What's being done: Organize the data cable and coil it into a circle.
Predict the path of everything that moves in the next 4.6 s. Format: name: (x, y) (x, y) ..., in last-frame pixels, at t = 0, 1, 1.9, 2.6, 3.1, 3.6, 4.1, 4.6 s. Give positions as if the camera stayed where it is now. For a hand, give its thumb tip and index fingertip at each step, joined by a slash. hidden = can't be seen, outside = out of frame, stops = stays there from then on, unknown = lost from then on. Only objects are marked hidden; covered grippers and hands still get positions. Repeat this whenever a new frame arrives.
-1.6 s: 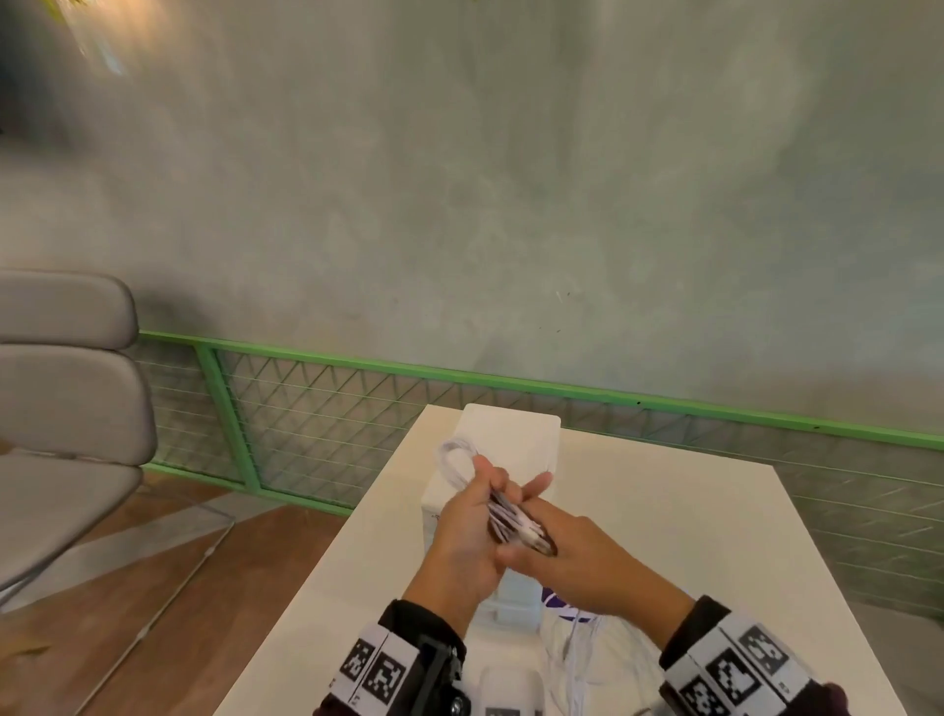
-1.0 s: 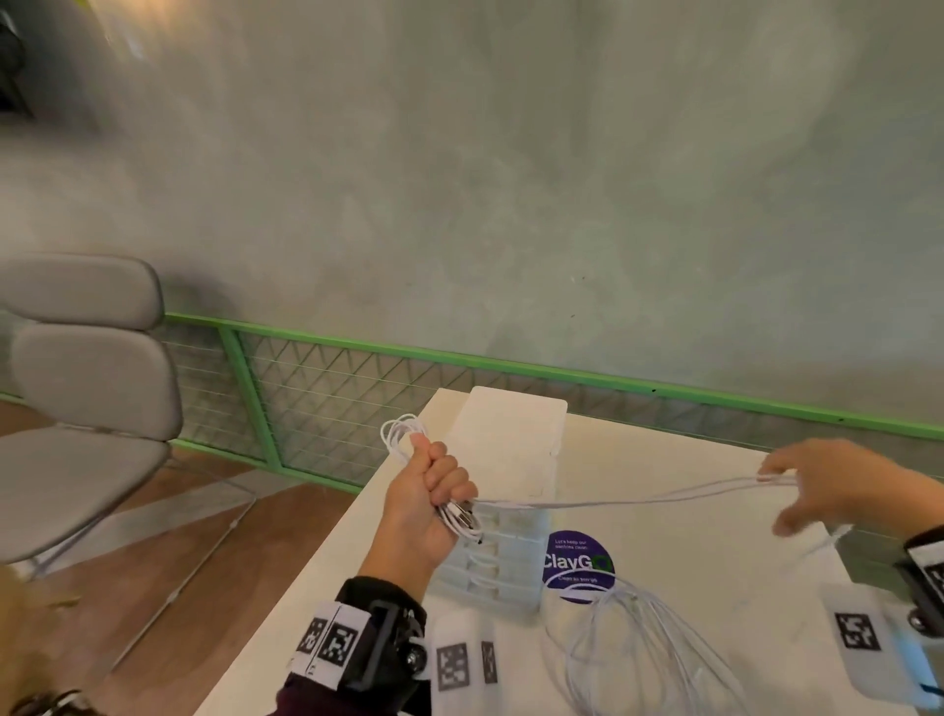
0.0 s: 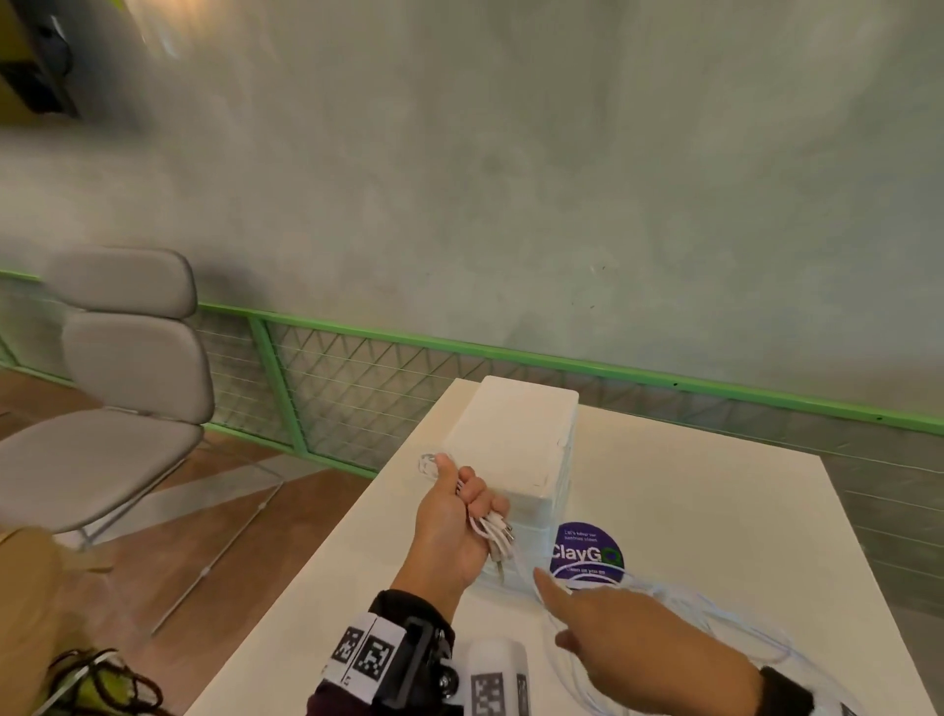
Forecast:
white data cable: (487, 527) (483, 563) (537, 505) (533, 495) (565, 481) (571, 477) (562, 523) (563, 505)
left hand: (440, 451)/(467, 478) (539, 519)/(525, 529) (571, 525)/(569, 552) (549, 496)/(548, 520) (577, 473)/(582, 522) (580, 464)/(600, 503) (571, 460)/(604, 487) (577, 462)/(589, 478)
right hand: (554, 632)/(519, 567) (486, 470)/(495, 489) (532, 461)/(569, 466) (613, 461)/(608, 465) (621, 416)/(607, 398) (592, 478)/(572, 448) (551, 488)/(558, 458) (562, 565)/(561, 571)

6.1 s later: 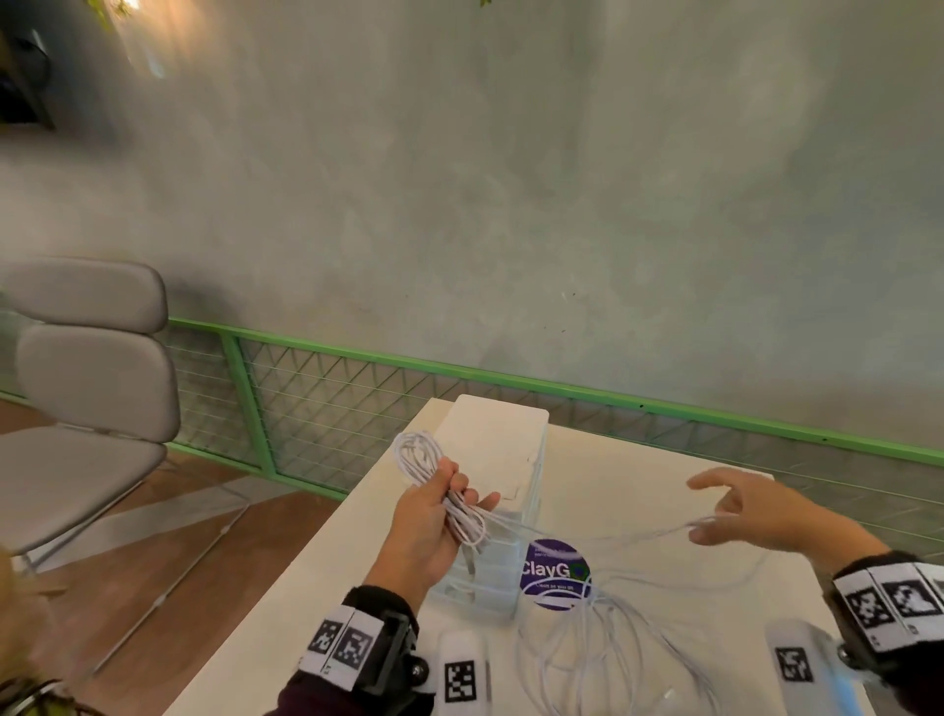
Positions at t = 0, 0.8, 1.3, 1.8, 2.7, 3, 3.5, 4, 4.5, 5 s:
white data cable: (454, 509) (503, 520) (499, 547) (481, 537) (448, 492) (464, 504) (470, 503) (497, 488) (506, 516) (424, 505)
left hand: (449, 459)/(457, 470) (486, 461)/(497, 479) (503, 477)/(563, 519) (500, 556)/(484, 567) (471, 462)/(489, 490) (484, 476)/(485, 483) (456, 448)/(459, 471) (475, 425)/(486, 451) (506, 462)/(513, 494) (408, 444)/(410, 473)
right hand: (685, 562)/(679, 495) (545, 564)/(559, 602) (492, 557)/(505, 552) (492, 453)/(497, 442) (402, 544)/(423, 474) (450, 559)/(441, 554) (500, 575)/(496, 544) (513, 517)/(508, 515) (486, 557)/(492, 544) (678, 556)/(674, 508)

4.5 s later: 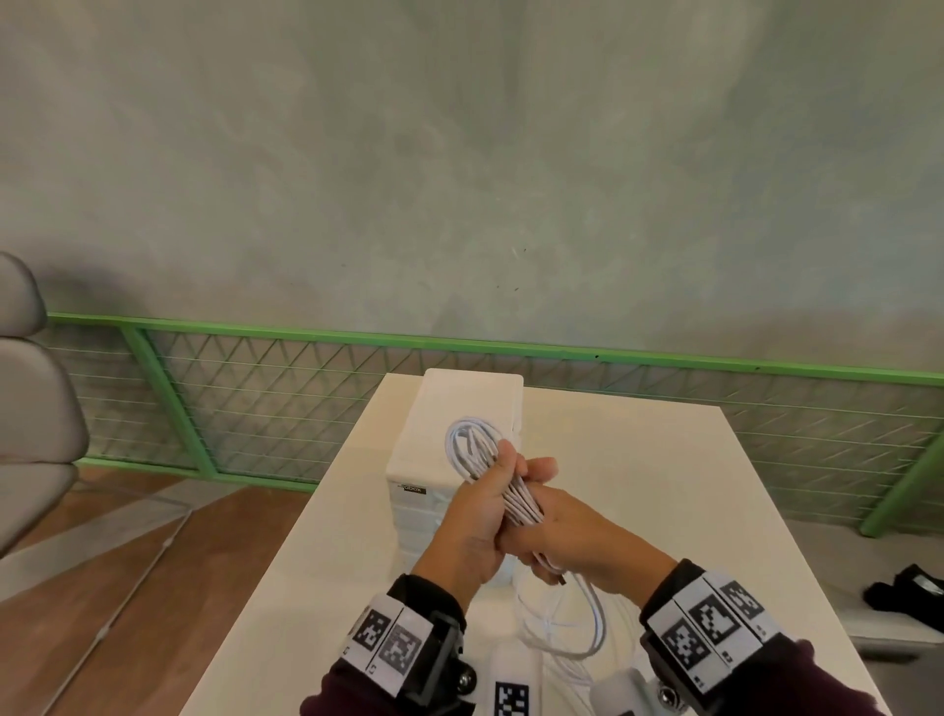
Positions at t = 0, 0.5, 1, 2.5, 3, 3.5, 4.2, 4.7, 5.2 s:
white data cable: (515, 497) (422, 500) (403, 503) (519, 509) (531, 534) (495, 500) (502, 495) (505, 491) (496, 499)
left hand: (504, 440)/(520, 473) (392, 434)/(403, 467) (354, 436)/(377, 465) (544, 518)/(530, 544) (540, 553)/(514, 571) (513, 449)/(512, 501) (510, 438)/(537, 474) (486, 425)/(504, 435) (478, 455)/(476, 452)
right hand: (500, 543)/(506, 530) (686, 508)/(673, 460) (533, 527)/(502, 537) (524, 410)/(530, 412) (509, 417)/(521, 428) (515, 465)/(503, 430) (463, 541)/(479, 458) (499, 541)/(511, 548) (529, 548)/(520, 517)

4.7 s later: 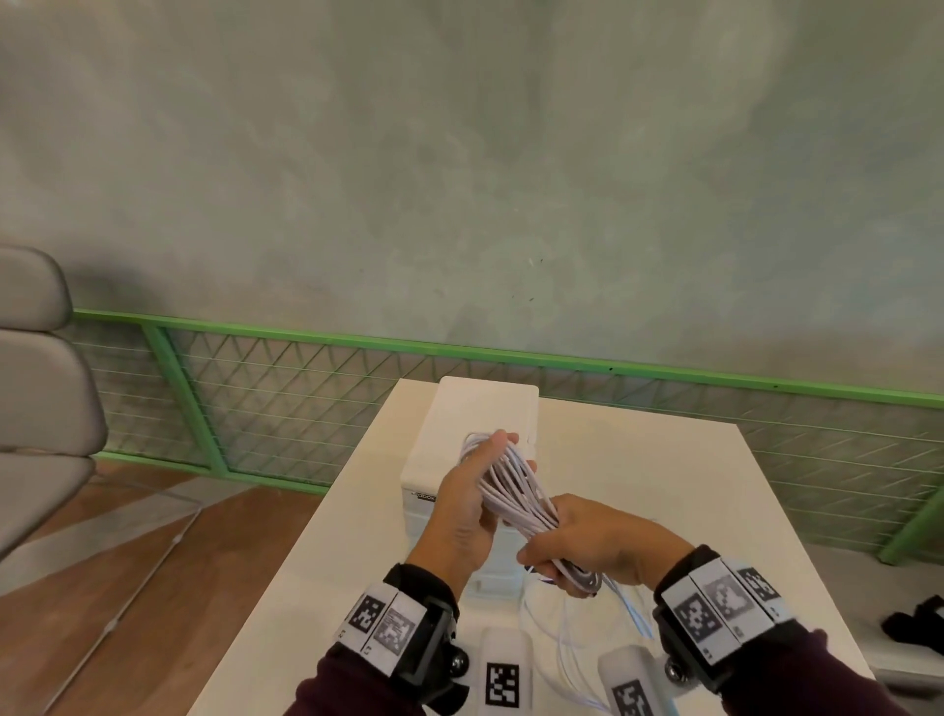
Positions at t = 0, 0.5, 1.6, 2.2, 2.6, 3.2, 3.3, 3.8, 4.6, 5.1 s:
white data cable: (524, 505) (512, 512) (402, 485) (489, 484) (490, 470) (429, 480) (426, 478) (446, 479) (528, 535) (514, 525)
left hand: (505, 437)/(524, 448) (495, 467)/(493, 463) (394, 435)/(400, 468) (499, 447)/(527, 455) (508, 462)/(532, 484) (428, 436)/(433, 443) (424, 435)/(427, 440) (427, 426)/(430, 432) (603, 605)/(572, 561) (549, 512)/(542, 543)
right hand: (516, 556)/(528, 564) (545, 563)/(536, 531) (723, 457)/(720, 413) (491, 556)/(501, 554) (508, 527)/(513, 480) (644, 473)/(650, 453) (672, 423)/(682, 403) (528, 522)/(505, 522) (529, 544)/(550, 537) (573, 449)/(562, 459)

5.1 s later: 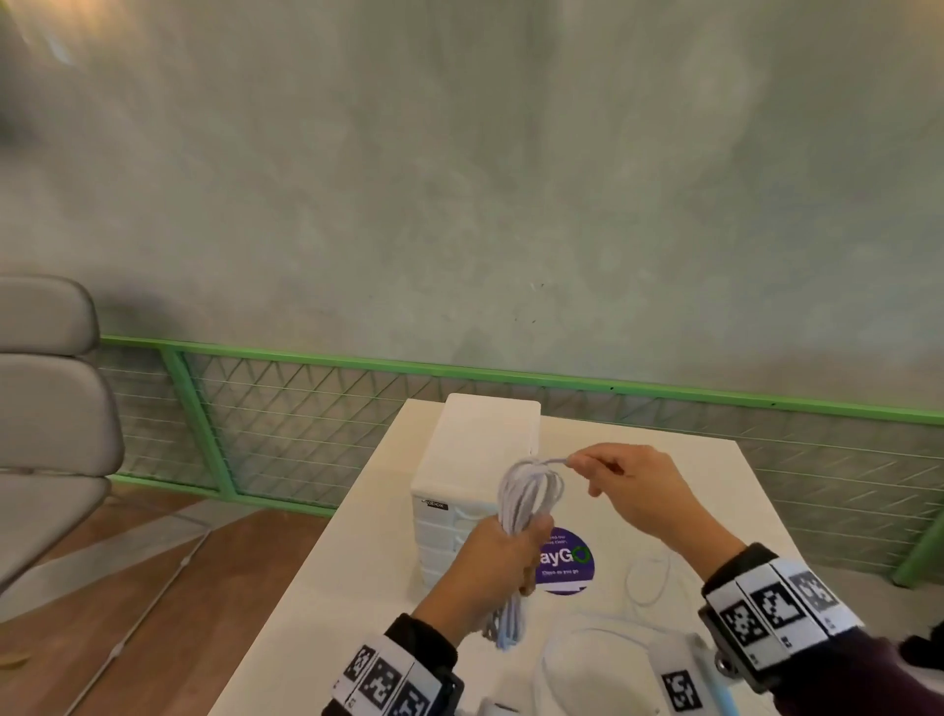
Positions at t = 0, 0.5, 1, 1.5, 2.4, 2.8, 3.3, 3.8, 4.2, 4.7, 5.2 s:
white data cable: (518, 524) (501, 539) (493, 514) (502, 513) (509, 491) (382, 468) (452, 468) (442, 487) (516, 483) (551, 523) (501, 495)
left hand: (549, 512)/(543, 540) (524, 483)/(535, 510) (491, 457)/(502, 480) (482, 441)/(506, 465) (509, 441)/(530, 477) (363, 418)/(375, 454) (439, 405)/(452, 441) (436, 420)/(451, 468) (544, 457)/(558, 501) (561, 544)/(550, 539) (535, 467)/(528, 506)
right hand: (571, 453)/(561, 463) (530, 574)/(514, 496) (580, 536)/(607, 429) (514, 574)/(519, 564) (502, 551)/(508, 533) (662, 450)/(668, 439) (539, 535)/(513, 461) (504, 578)/(507, 574) (501, 528)/(514, 517) (560, 442)/(565, 430) (523, 532)/(505, 474)

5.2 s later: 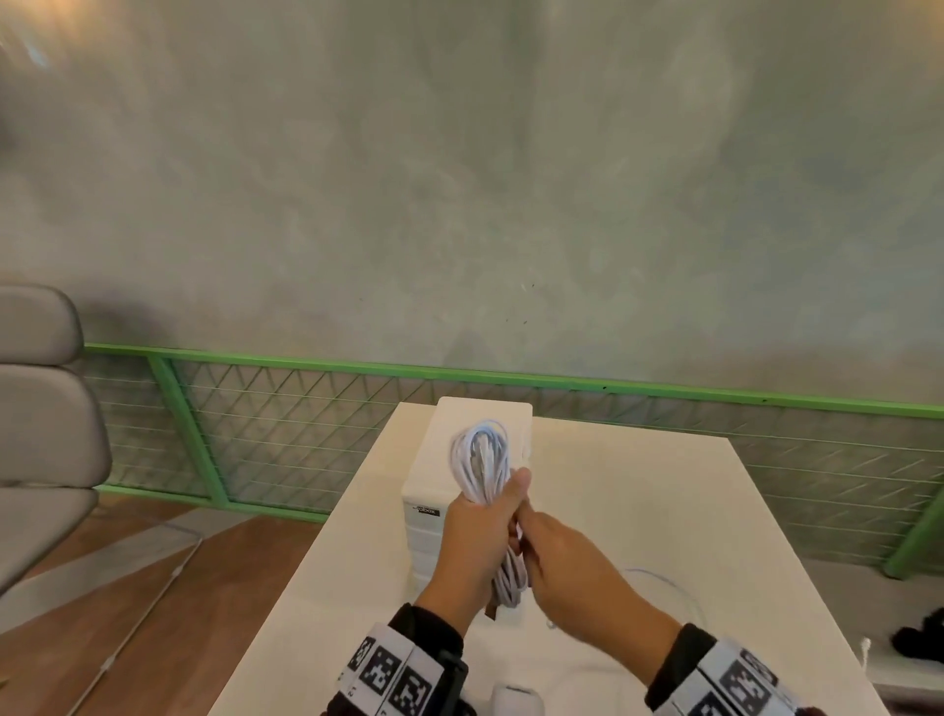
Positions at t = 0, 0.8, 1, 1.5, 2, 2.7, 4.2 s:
white data cable: (493, 502) (515, 524) (514, 532) (508, 516) (498, 494) (381, 470) (525, 523)
left hand: (527, 472)/(520, 513) (518, 475)/(536, 485) (498, 459)/(516, 471) (501, 462)/(505, 501) (501, 448)/(529, 470) (380, 418)/(386, 451) (576, 586)/(573, 542)
right hand: (515, 539)/(496, 480) (512, 597)/(496, 550) (517, 600)/(520, 586) (536, 548)/(532, 524) (497, 553)/(501, 531) (640, 474)/(625, 438) (531, 538)/(550, 531)

